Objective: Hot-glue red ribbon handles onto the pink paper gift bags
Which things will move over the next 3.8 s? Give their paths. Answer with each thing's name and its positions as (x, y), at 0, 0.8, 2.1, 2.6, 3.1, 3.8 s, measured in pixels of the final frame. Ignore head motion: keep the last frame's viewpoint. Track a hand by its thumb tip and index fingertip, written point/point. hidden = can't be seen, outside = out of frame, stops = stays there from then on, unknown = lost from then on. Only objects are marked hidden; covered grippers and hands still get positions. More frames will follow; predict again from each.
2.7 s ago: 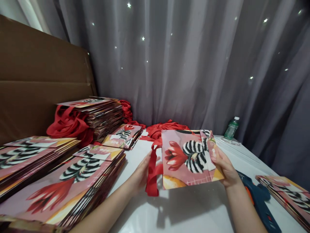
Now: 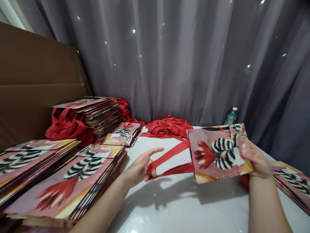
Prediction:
pink gift bag with red handles: (218, 153) (214, 156) (171, 121) (152, 123) (135, 124) (187, 144)
left hand: (150, 154)/(159, 149) (131, 153)/(138, 150) (153, 128)/(150, 130) unknown
right hand: (239, 151)/(236, 138) (233, 151)/(228, 137) (229, 139)/(225, 135) (219, 143)/(220, 142) (195, 148)/(197, 147) (173, 168)/(173, 152)

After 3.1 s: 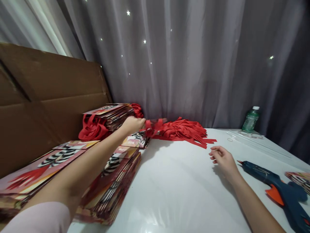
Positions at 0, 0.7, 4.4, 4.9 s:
pink gift bag with red handles: (148, 126) (200, 147) (143, 135) (144, 133)
left hand: (149, 122)/(147, 120) (206, 159)/(209, 136) (144, 135)/(138, 135) (143, 132)/(138, 128)
right hand: (208, 151)/(210, 150) (184, 170)/(185, 154) (143, 143)/(147, 140) (145, 142)/(149, 135)

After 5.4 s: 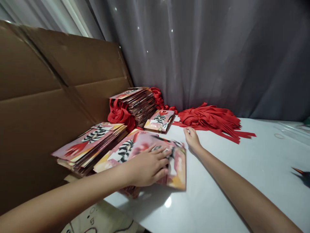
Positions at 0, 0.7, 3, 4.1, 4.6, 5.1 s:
pink paper gift bag: (159, 159) (201, 142) hidden (229, 168) stops
red ribbon strip: hidden hidden hidden hidden (185, 120) (213, 146)
left hand: (169, 172)/(169, 162) (226, 156)/(220, 145) unknown
right hand: (188, 130)/(185, 131) (226, 170)/(229, 177) unknown

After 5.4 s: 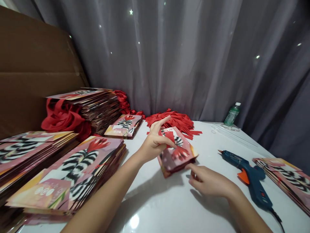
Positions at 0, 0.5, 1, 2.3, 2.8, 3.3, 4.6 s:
pink paper gift bag: (177, 150) (164, 141) (164, 141) (165, 142) (163, 140) (159, 139) (162, 134)
red ribbon strip: (170, 137) (181, 181) (201, 191) (198, 191) (193, 199) stops
left hand: (166, 141)/(174, 148) (168, 162)/(171, 162) (161, 165)/(166, 164) (156, 163)/(150, 162) (160, 159)/(167, 156) (160, 156)/(162, 149) (171, 149)/(166, 154)
right hand: (193, 181)/(188, 176) (189, 150)/(185, 154) (195, 139)/(196, 144) (191, 145)/(193, 147) (176, 156)/(176, 161) (172, 160)/(174, 164) (173, 160)/(178, 167)

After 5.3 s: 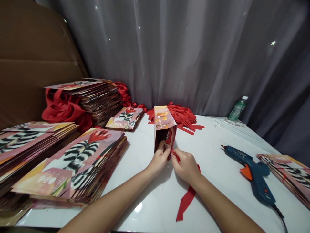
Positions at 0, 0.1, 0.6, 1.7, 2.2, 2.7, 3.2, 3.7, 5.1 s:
pink paper gift bag: (165, 127) (165, 127) (169, 127) (165, 128) (159, 126) (150, 124) (155, 124) (157, 126) (159, 128)
red ribbon strip: (191, 192) (191, 192) (191, 191) (192, 185) (191, 180) (205, 153) (211, 146) (198, 153) (179, 168)
left hand: (172, 143)/(168, 149) (172, 144)/(169, 148) (174, 146)/(174, 146) (171, 146)/(169, 143) (162, 140)/(162, 145) (158, 137)/(157, 142) (161, 138)/(160, 144) (163, 139)/(162, 144) (177, 155)/(175, 155)
right hand: (175, 155)/(173, 160) (175, 155)/(175, 161) (176, 154)/(178, 163) (172, 159)/(178, 164) (176, 160)/(183, 165) (250, 156)/(250, 161) (263, 137)/(254, 143) (226, 124)/(226, 127) (172, 153)/(177, 152)

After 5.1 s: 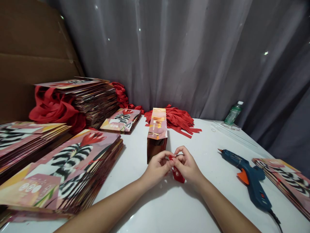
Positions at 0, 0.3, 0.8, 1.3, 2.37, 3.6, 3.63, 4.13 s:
red ribbon strip: (178, 173) (178, 173) (179, 173) (180, 170) (172, 167) (173, 165) (173, 165) (177, 171)
left hand: (177, 160)/(174, 159) (177, 162)/(173, 157) (175, 160)/(174, 148) (174, 160)/(171, 152) (171, 139)/(169, 141) (172, 140)/(169, 143) stops
right hand: (171, 158)/(176, 156) (176, 155)/(178, 154) (175, 157)/(177, 154) (178, 152)/(179, 156) (175, 152)/(176, 156) (173, 150)/(172, 155) stops

